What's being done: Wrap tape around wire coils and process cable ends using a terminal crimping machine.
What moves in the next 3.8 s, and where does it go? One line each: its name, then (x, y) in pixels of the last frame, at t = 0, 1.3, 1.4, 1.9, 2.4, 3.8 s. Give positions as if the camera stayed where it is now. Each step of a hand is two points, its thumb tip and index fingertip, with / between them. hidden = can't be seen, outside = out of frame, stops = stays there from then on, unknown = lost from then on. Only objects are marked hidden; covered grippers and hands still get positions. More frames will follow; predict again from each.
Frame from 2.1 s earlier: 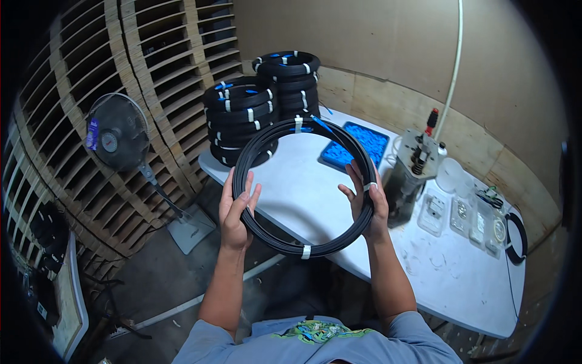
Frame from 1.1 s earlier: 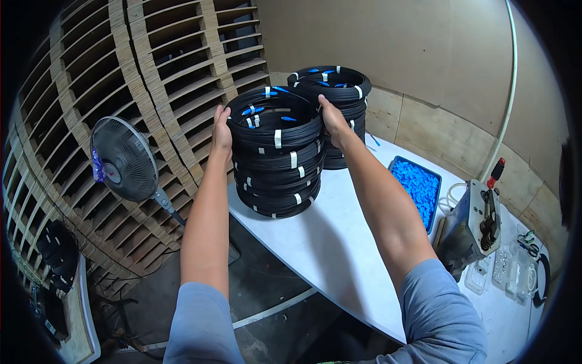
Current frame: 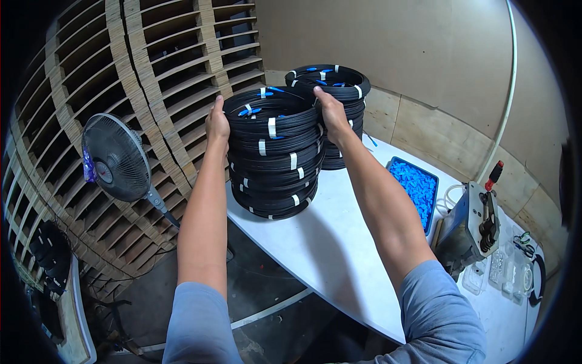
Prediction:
left hand: (218, 98)/(222, 104) (215, 103)/(224, 104) (216, 103)/(224, 105) (215, 105)/(225, 106) (219, 105)/(215, 105) (482, 361)/(484, 359)
right hand: (318, 89)/(315, 94) (317, 98)/(315, 102) (316, 98)/(315, 103) (313, 102)/(315, 109) (319, 98)/(328, 92) unknown

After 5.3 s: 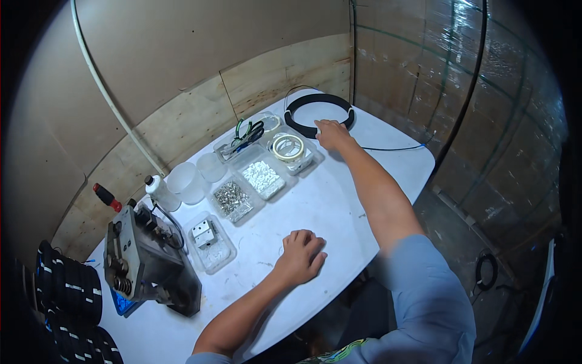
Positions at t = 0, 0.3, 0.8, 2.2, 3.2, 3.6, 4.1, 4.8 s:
black cable coil with loose blue-tipped ends: (319, 116) (319, 121) (347, 127) (334, 218) (302, 207) (301, 218) (308, 214) (305, 236)
left hand: (323, 256)/(322, 245) (321, 255)/(319, 243) (322, 252)/(320, 240) (220, 194)/(217, 203) (207, 205)/(206, 211) (253, 221)/(249, 220) (255, 216)/(255, 219) (244, 231)/(251, 237)
right hand: (317, 136)/(317, 127) (313, 148)/(320, 138) (340, 138)/(357, 133) (460, 224)/(442, 137) (384, 164)/(386, 120) (356, 198)/(364, 174) (363, 200)/(372, 179) (363, 207)/(364, 201)

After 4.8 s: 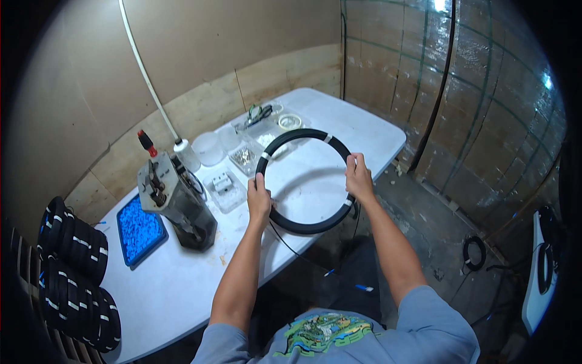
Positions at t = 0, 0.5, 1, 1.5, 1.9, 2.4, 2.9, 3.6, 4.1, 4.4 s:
black cable coil with loose blue-tipped ends: (306, 181) (314, 189) (315, 193) (314, 188) (314, 192) (315, 196) (317, 201) stops
left hand: (260, 173)/(264, 182) (277, 180)/(269, 193) (278, 190)/(270, 194) (277, 190)/(269, 195) (276, 193)/(269, 198) (277, 193)/(270, 197) (277, 189)/(270, 193) (278, 189)/(272, 191) (281, 192)/(278, 195) (282, 190)/(277, 193)
right hand: (349, 157)/(350, 157) (345, 173)/(351, 166) (346, 176)/(345, 161) (346, 173)/(346, 160) (286, 180)/(280, 173) (326, 167)/(326, 158) (343, 218)/(357, 202) (342, 175)/(354, 163) (276, 185)/(280, 188) (305, 168)/(307, 165)

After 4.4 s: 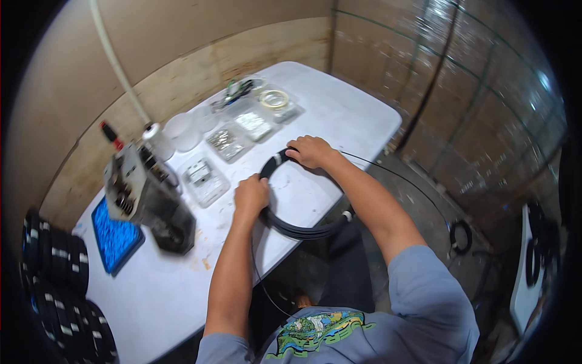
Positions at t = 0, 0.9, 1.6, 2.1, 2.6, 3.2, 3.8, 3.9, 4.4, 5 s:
black cable coil with loose blue-tipped ends: (306, 192) (306, 181) (313, 162) (314, 164) (315, 168) (313, 173) (310, 178) stops
left hand: (264, 179)/(258, 182) (259, 165)/(250, 176) (259, 206)/(256, 205) (254, 215)/(252, 213) (244, 220)/(242, 214) (216, 230)/(213, 223) (193, 240)/(191, 235) (183, 242)/(183, 237) (173, 240)/(171, 235) (171, 239)/(170, 234)
right hand: (289, 152)/(291, 148) (299, 222)/(305, 213) (280, 184)/(288, 179) (292, 189)/(281, 179) (254, 217)/(245, 209) (235, 215)/(232, 211) (209, 227)/(206, 222) (208, 225)/(202, 222) (203, 221)/(189, 220) (204, 223)/(187, 222)

